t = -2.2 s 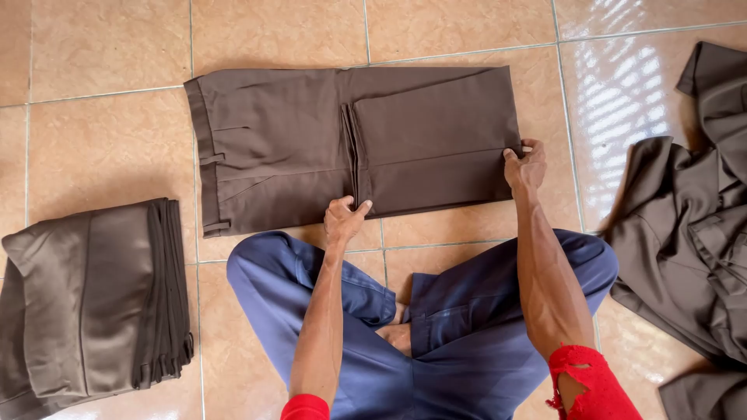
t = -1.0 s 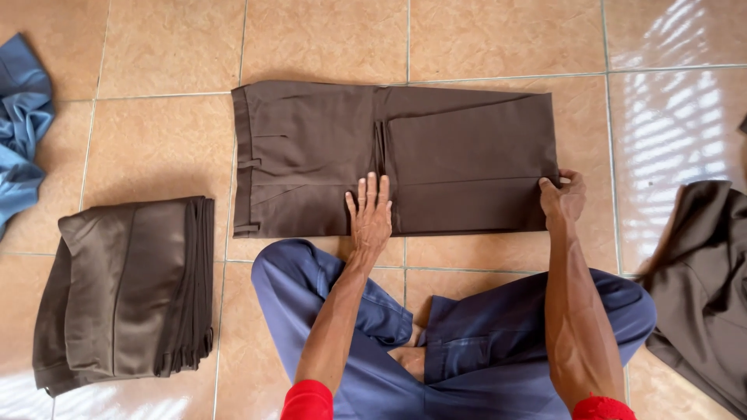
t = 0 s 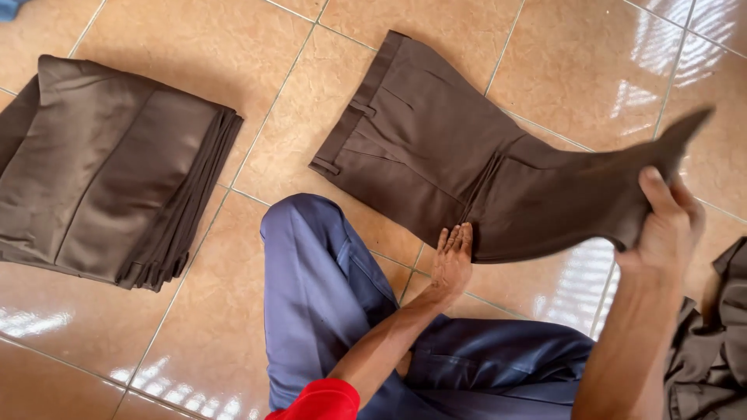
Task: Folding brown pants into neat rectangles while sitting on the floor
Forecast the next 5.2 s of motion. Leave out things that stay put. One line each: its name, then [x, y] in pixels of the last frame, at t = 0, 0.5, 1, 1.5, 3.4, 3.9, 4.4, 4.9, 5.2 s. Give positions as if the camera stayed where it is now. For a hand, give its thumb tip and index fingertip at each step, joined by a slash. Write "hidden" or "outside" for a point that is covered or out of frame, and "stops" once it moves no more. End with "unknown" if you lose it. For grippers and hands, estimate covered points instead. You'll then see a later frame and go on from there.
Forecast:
brown pants, folded: [490, 181] [425, 131] [427, 151] [434, 160] [481, 198] [481, 197] [476, 196] [490, 208] [499, 211]
left hand: [469, 250]/[467, 225] [463, 237]/[462, 243] [471, 233]/[455, 243] [466, 250]/[452, 256] [360, 214]/[378, 217] [382, 208]/[364, 209] [397, 209]/[373, 199] [424, 240]/[413, 227] [436, 240]/[434, 237]
right hand: [654, 178]/[647, 170] [401, 155]/[422, 135] [478, 229]/[486, 228] [467, 233]/[480, 231] [509, 269]/[526, 261] [497, 237]/[522, 223] [499, 271]/[526, 276] [559, 283]/[545, 287] [566, 283]/[554, 278]

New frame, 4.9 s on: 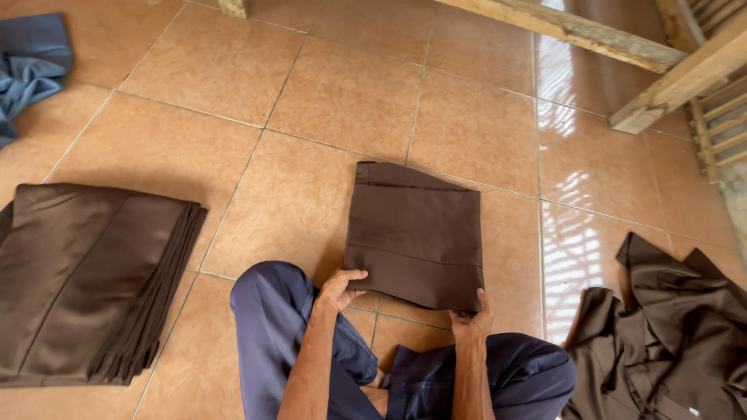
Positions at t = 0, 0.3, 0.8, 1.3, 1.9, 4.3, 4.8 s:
brown pants, folded: [414, 236] [420, 235] [415, 251] [424, 270] [450, 279] hidden hidden
left hand: [366, 272]/[356, 267] [373, 265]/[373, 266] [388, 297]/[389, 296] [393, 296]/[402, 294] [391, 306]/[400, 284] unknown
right hand: [481, 284]/[477, 295] [487, 283]/[481, 285] [474, 287]/[473, 278] [490, 295]/[489, 287] [521, 250]/[514, 235] outside outside

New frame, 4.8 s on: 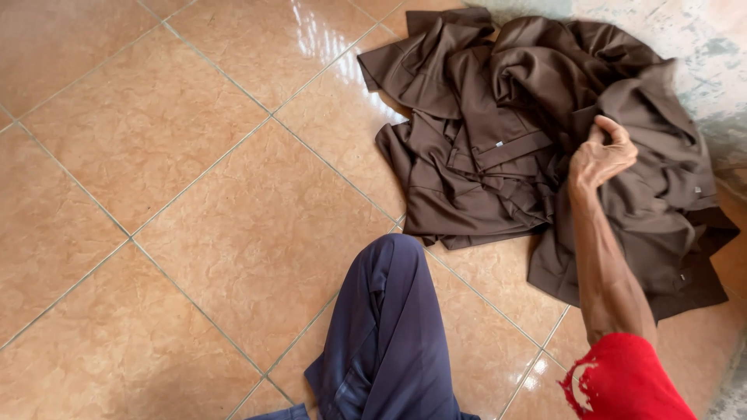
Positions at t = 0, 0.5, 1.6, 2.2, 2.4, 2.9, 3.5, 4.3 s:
brown pants with belt loops: [648, 175] [420, 287] [253, 320] [227, 292] [250, 259] [241, 310] [261, 325] [262, 323]
right hand: [598, 128]/[598, 120] [318, 183]/[314, 174] [348, 243]/[355, 228] [319, 242]/[322, 233] [345, 268]/[349, 246] [311, 279]/[310, 257] [285, 366]/[257, 362] [264, 372]/[248, 344]

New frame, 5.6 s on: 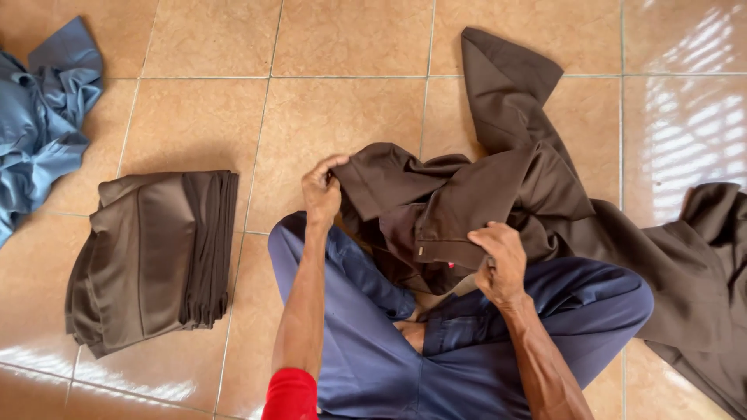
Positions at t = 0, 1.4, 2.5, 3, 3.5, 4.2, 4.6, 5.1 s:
brown pants with belt loops: [496, 198] [515, 199] [507, 175] [492, 184] [491, 187] [484, 186] [509, 120] [441, 227]
left hand: [336, 181]/[347, 156] [392, 224]/[388, 203] [321, 232]/[331, 226] [314, 234]/[317, 226] [315, 235]/[317, 227] [302, 200]/[303, 191] [277, 83]/[256, 61] [266, 137]/[258, 120]
right hand: [496, 245]/[472, 232] [435, 228]/[438, 215] [519, 208]/[515, 198] [485, 247]/[492, 231] [460, 223]/[460, 227] [461, 248]/[469, 252] [633, 203]/[657, 166] [492, 255]/[505, 247]

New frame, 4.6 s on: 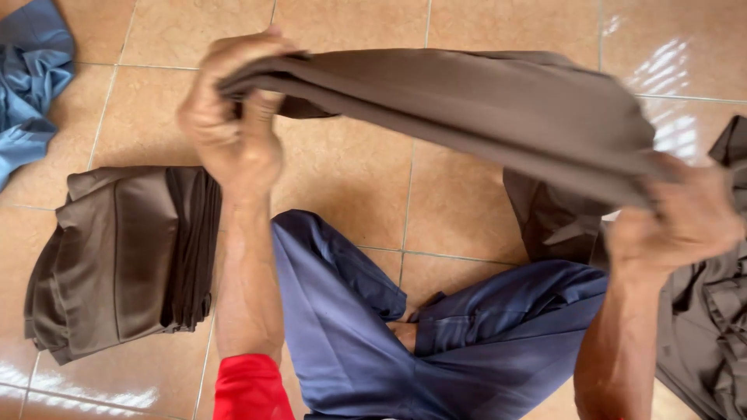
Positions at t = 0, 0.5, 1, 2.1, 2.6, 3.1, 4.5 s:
brown pants with belt loops: [514, 123] [433, 228] [419, 138] [461, 142] [445, 142] [444, 151] [405, 152]
left hand: [288, 72]/[272, 46] [264, 129]/[255, 112] [176, 74]/[151, 50] [296, 29]/[299, 12] [253, 161]/[244, 153] [427, 234]/[435, 200] [363, 201]/[382, 195]
right hand: [618, 206]/[635, 174] [477, 258]/[489, 250] [532, 226]/[545, 217] [594, 146]/[604, 141] [470, 222]/[465, 221] [442, 223]/[439, 225] [519, 143]/[505, 118]

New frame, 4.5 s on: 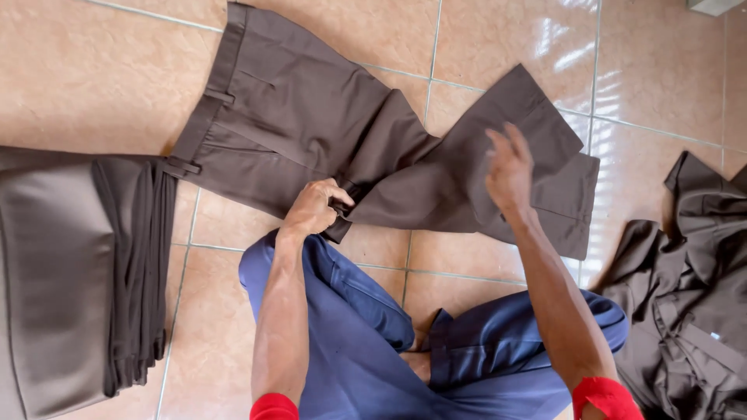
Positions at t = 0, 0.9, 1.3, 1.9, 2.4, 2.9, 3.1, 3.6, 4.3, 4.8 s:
brown pants with belt loops: [379, 157] [389, 182] [413, 180] [408, 184] [398, 183] [391, 178] [394, 177] [385, 171] [390, 173] [397, 168]
left hand: [325, 214]/[349, 208] [324, 217]/[344, 203] [326, 214]/[345, 200] [320, 218]/[342, 201] [317, 221]/[340, 208] [312, 221]/[333, 206] [305, 201]/[325, 185] [276, 188]/[285, 171] [286, 187]/[300, 175] [301, 201]/[317, 175]
right hand: [502, 163]/[493, 134] [589, 288]/[580, 276] [627, 293]/[634, 291] [609, 292]/[600, 281] [543, 280]/[538, 280] [552, 249]/[558, 245] [582, 216]/[580, 206] [551, 244]/[549, 247] [554, 266]/[562, 261] [730, 263]/[740, 267]

